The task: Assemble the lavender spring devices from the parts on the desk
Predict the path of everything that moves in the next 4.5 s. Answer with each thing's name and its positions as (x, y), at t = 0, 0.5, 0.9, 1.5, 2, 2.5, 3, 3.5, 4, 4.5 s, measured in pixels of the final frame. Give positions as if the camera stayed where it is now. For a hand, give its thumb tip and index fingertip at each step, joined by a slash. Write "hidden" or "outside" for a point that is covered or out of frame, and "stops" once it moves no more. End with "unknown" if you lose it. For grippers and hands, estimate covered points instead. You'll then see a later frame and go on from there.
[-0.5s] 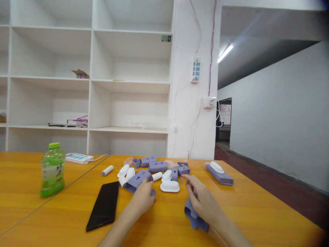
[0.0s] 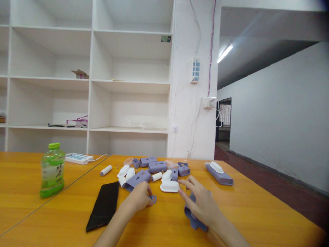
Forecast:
small lavender plastic insert: (153, 200) (165, 188) (169, 200) (173, 190) (173, 191) (175, 191) (175, 190) (177, 189) (174, 187) (174, 194)
left hand: (150, 204)/(151, 194) (171, 191)/(171, 190) (173, 184)/(176, 186) (174, 184)/(176, 181) (174, 184)/(176, 180) (175, 185)/(176, 181) (176, 188)/(178, 181) (182, 197)/(183, 180) (178, 191)/(179, 179) (177, 191)/(179, 187)
right hand: (181, 191)/(178, 183) (177, 199)/(177, 190) (174, 205)/(173, 199) (174, 198)/(176, 205) (176, 200)/(177, 206) (176, 199)/(176, 205) (177, 193)/(176, 200) (181, 189)/(178, 197) (178, 193)/(177, 190) (184, 193)/(184, 173)

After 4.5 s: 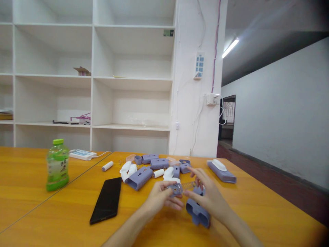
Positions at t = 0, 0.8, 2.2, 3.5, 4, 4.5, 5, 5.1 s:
long metal coil spring: (189, 185) (200, 194) (204, 203) (201, 217) (202, 217) (203, 213) (203, 208) (202, 208)
left hand: (179, 188)/(180, 184) (184, 194)/(187, 190) (185, 194)/(190, 192) (179, 200)/(187, 194) (179, 202)/(181, 196) (182, 196)/(182, 192) (180, 193)/(184, 188) (180, 193)/(184, 188)
right hand: (185, 189)/(186, 170) (181, 195)/(179, 192) (180, 196)/(182, 198) (185, 202)/(178, 194) (187, 206)/(178, 200) (183, 199)/(177, 195) (183, 197)/(178, 192) (182, 196)/(178, 192)

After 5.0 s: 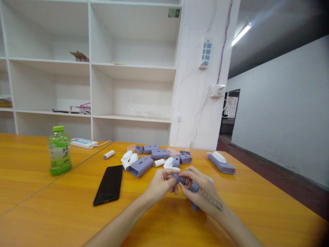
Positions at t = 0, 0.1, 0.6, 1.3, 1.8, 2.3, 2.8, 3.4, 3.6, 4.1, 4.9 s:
long metal coil spring: (204, 195) (204, 194) (205, 185) (205, 188) (208, 190) (209, 192) (207, 199) (214, 196) (212, 196) (209, 205) (209, 194)
left hand: (182, 181)/(186, 176) (182, 181)/(186, 176) (183, 180)/(187, 175) (183, 179)/(187, 171) (186, 178)/(188, 175) (186, 179)/(189, 173) (186, 179)/(189, 174) (188, 180)/(191, 173) (187, 179)/(191, 173) (188, 181)/(189, 173) (184, 174)/(185, 170)
right hand: (184, 184)/(179, 179) (184, 183)/(179, 180) (182, 178)/(185, 181) (182, 177)/(181, 171) (180, 176)/(182, 176) (181, 177)/(188, 180) (180, 179)/(187, 182) (183, 179)/(191, 183) (181, 178)/(190, 183) (179, 180)/(186, 185) (180, 177)/(181, 175)

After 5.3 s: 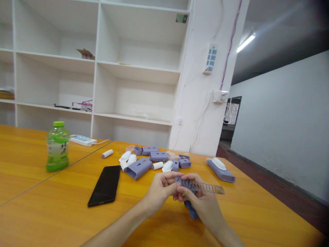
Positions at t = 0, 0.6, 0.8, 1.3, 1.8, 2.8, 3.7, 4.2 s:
small lavender plastic insert: (178, 180) (178, 181) (178, 182) (176, 185) (177, 190) (174, 187) (181, 182) (183, 178)
long metal coil spring: (203, 187) (205, 202) (206, 205) (200, 219) (201, 224) (202, 220) (215, 212) (210, 212)
left hand: (185, 183)/(187, 179) (186, 185)/(188, 178) (184, 186)/(187, 179) (179, 195)/(183, 184) (182, 204)/(180, 189) (183, 199)/(180, 184) (186, 184)/(182, 178) (185, 180)/(176, 177)
right hand: (179, 186)/(182, 181) (184, 192)/(182, 182) (184, 193)/(182, 184) (186, 198)/(177, 192) (184, 204)/(179, 200) (181, 198)/(177, 193) (189, 188)/(187, 181) (190, 189)/(191, 182)

